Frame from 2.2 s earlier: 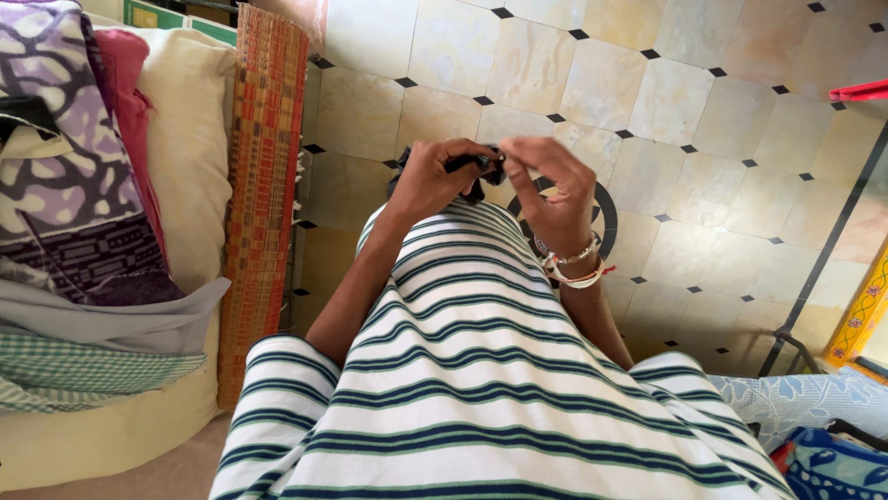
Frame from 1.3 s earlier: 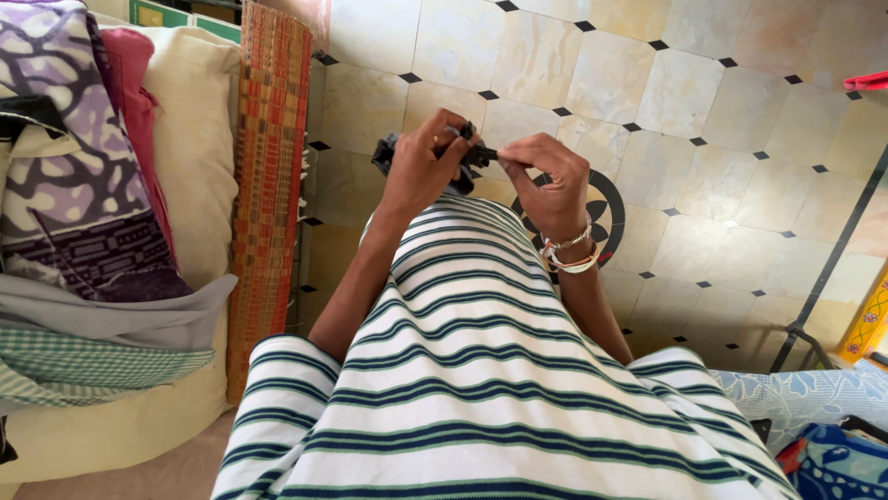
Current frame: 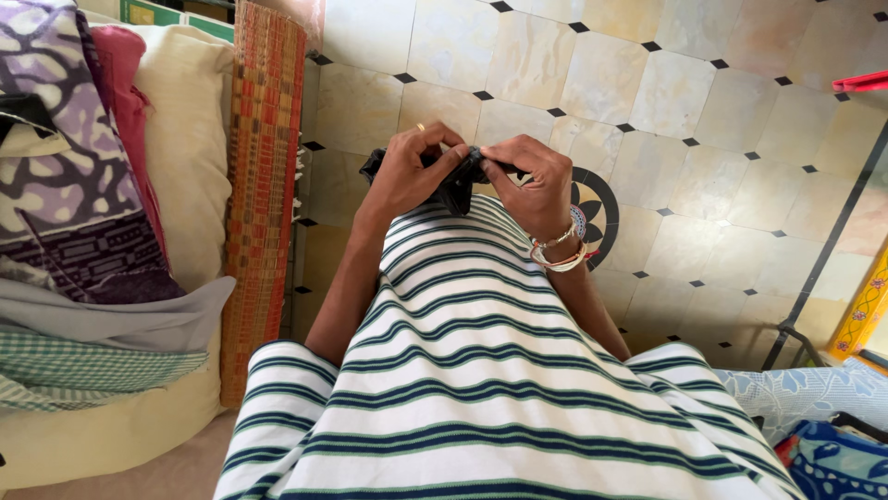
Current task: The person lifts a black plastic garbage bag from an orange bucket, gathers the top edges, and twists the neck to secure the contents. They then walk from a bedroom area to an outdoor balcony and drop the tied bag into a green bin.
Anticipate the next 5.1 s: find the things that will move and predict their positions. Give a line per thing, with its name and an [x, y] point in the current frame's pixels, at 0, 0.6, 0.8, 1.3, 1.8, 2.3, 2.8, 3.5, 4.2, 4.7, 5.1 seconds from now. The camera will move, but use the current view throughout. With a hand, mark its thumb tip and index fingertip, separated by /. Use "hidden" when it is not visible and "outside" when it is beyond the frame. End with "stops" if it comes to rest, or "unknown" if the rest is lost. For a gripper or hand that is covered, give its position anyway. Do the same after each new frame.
small black plastic garbage bag: [438, 175] [439, 166] [444, 162] [458, 129] [450, 120] [461, 116] [464, 107] [500, 79] [477, 44] outside outside
left hand: [466, 145]/[463, 144] [470, 176]/[482, 151] [467, 164]/[473, 146] [460, 162]/[450, 150] [423, 143]/[417, 132] [401, 132]/[396, 122] [436, 133]/[426, 129] [513, 131]/[502, 70] [499, 79]/[498, 63] [461, 1]/outside outside
right hand: [485, 162]/[482, 148] [494, 149]/[491, 137] [496, 148]/[497, 137] [517, 142]/[519, 133] [540, 131]/[543, 122] [556, 130]/[560, 120] [551, 123]/[551, 111] [576, 96]/[579, 83] [570, 49]/[579, 32] outside outside

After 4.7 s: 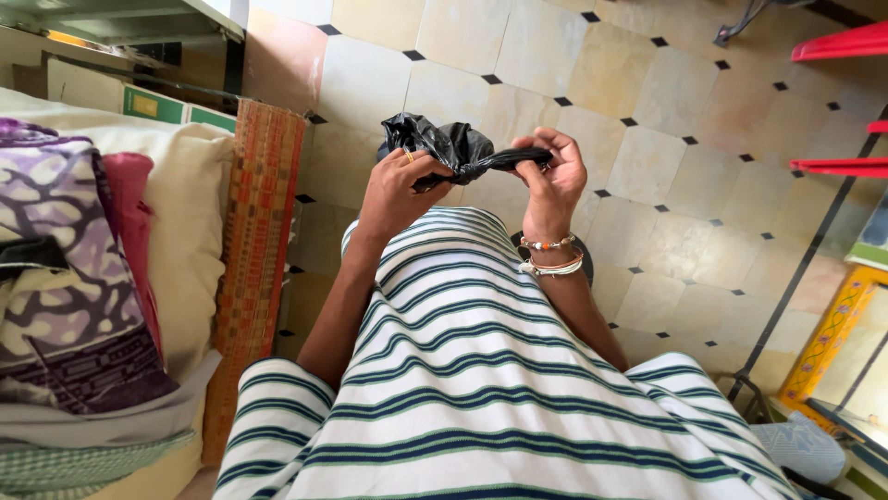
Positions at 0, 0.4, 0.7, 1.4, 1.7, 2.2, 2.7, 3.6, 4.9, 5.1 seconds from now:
small black plastic garbage bag: [438, 144] [403, 120] [395, 84] [349, 61] [343, 46] [315, 14] outside outside outside outside
left hand: [448, 187]/[445, 174] [422, 153]/[417, 136] [385, 131]/[389, 95] [321, 59]/[308, 56] [329, 58]/[307, 109] [290, 26]/[315, 38] outside outside outside outside
right hand: [520, 159]/[538, 132] [500, 111]/[510, 94] [491, 95]/[499, 68] [453, 64]/[455, 40] [434, 53]/[439, 36] [423, 34]/[424, 20] outside outside outside outside

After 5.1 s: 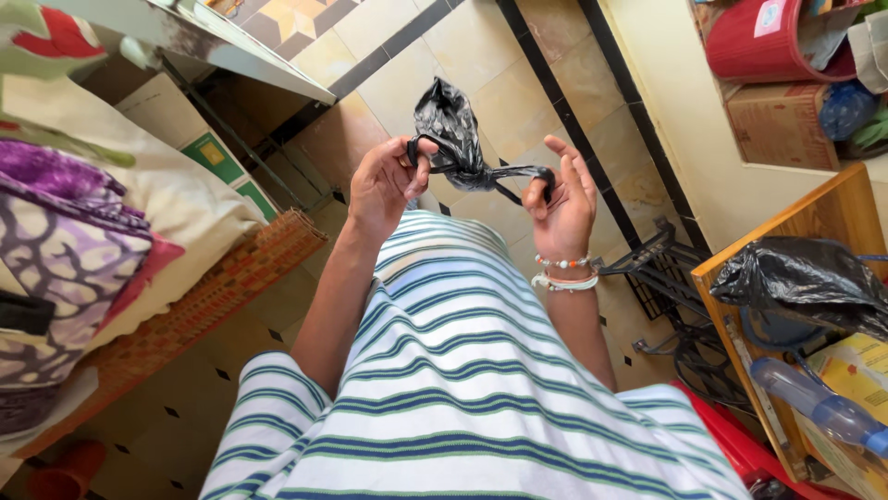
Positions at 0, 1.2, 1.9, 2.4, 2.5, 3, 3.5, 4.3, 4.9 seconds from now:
small black plastic garbage bag: [451, 132] outside outside outside outside outside outside outside outside
left hand: [394, 140]/[429, 148] [337, 28]/[357, 67] outside outside outside outside outside outside outside
right hand: [572, 155]/[549, 141] outside outside outside outside outside outside outside outside

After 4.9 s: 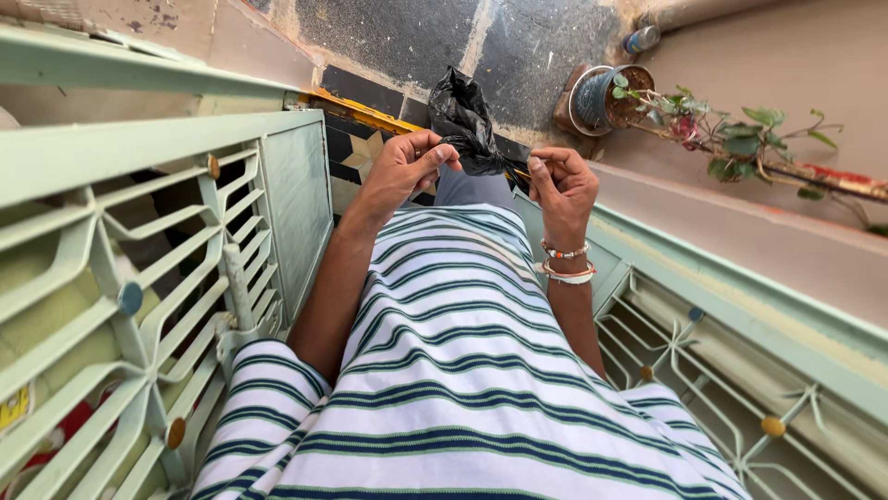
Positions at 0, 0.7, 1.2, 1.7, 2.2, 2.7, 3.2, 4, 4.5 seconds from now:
small black plastic garbage bag: [463, 122] outside outside outside outside outside outside outside outside
left hand: [445, 149]/[451, 159] outside outside outside outside outside outside outside outside
right hand: [534, 159]/[536, 155] outside outside outside outside outside outside outside outside

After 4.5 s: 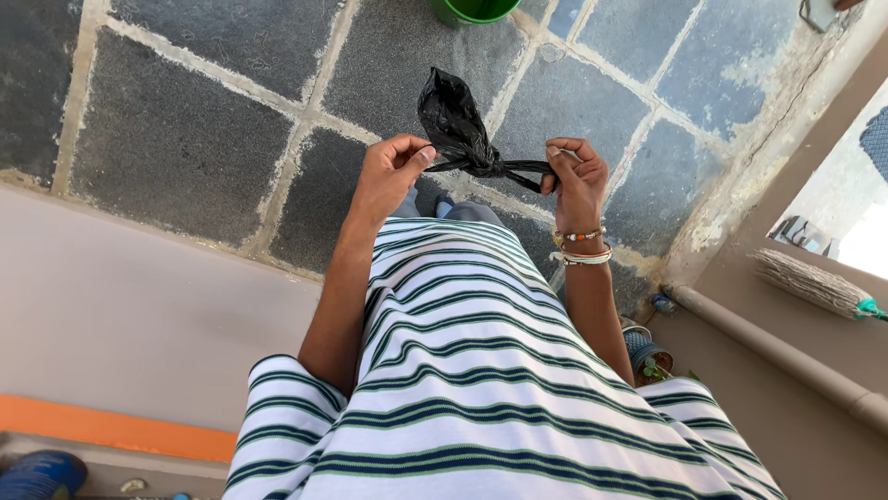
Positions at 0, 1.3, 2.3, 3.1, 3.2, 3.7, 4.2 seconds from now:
small black plastic garbage bag: [455, 119] [465, 24] [459, 1] outside stops
left hand: [432, 151]/[435, 157] [467, 10]/[465, 8] outside outside outside outside [516, 14]/outside
right hand: [551, 150]/[550, 146] [534, 34]/[539, 17] outside [489, 3]/outside outside [520, 15]/outside [560, 20]/[560, 13]

